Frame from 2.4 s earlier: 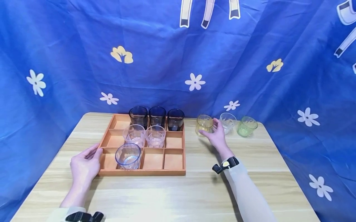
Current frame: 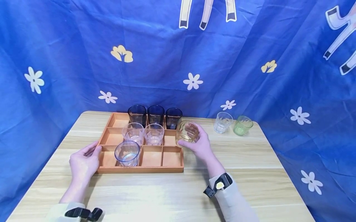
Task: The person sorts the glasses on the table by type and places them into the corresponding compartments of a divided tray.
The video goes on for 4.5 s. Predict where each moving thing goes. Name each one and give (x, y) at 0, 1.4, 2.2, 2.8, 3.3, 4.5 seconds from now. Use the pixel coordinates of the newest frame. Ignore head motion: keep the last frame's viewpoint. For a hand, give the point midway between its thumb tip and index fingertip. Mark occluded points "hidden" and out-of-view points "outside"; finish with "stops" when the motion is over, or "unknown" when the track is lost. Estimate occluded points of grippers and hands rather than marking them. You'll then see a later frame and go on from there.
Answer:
yellow glass: (186, 134) (154, 150) (152, 154) stops
right hand: (174, 132) (139, 150) (139, 153) (140, 153) (143, 153) (192, 137)

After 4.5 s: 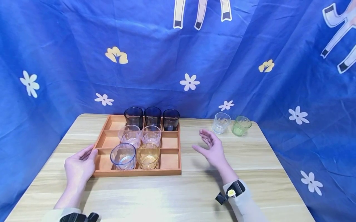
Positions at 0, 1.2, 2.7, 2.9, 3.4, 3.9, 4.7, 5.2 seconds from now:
clear glass: (221, 123) (221, 123) (219, 125) (218, 126) (205, 128) (189, 129) (173, 131) (172, 134)
right hand: (188, 138) (217, 124) (212, 123) (209, 122) (196, 123) (179, 126) (162, 129) (161, 133)

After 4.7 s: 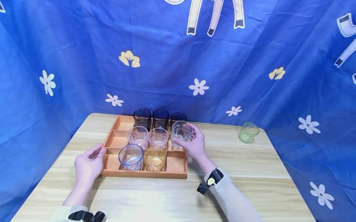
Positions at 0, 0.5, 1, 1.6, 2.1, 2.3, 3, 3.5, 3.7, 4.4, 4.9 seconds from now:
right hand: (170, 132) (168, 135) (167, 138) (168, 139) (173, 138) (177, 137) (199, 135) (215, 133) (221, 132) (246, 129) (245, 129)

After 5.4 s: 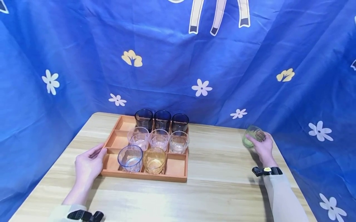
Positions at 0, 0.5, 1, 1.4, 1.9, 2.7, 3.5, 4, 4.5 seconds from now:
green glass: (254, 137) (247, 140) (235, 139) (221, 141) (210, 145) (194, 152) (183, 160) (177, 163) (176, 163)
right hand: (245, 133) (238, 135) (225, 134) (212, 137) (200, 141) (183, 148) (172, 156) (165, 161) (166, 162)

